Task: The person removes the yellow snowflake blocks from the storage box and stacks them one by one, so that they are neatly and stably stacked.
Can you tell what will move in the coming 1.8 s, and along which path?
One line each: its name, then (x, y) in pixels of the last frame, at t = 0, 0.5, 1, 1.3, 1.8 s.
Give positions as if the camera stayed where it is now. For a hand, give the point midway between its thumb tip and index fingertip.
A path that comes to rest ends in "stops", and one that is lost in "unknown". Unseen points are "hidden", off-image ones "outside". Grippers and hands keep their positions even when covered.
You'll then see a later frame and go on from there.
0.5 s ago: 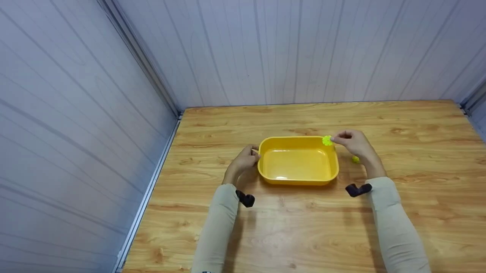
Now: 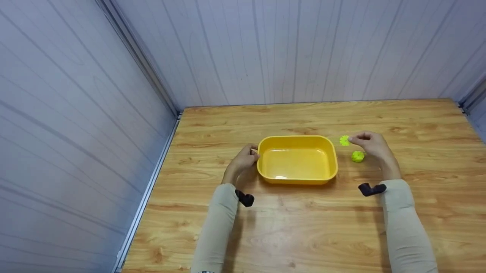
yellow snowflake block: (345, 140) (357, 150) (358, 153) stops
right hand: (347, 137) (360, 147) (362, 151) stops

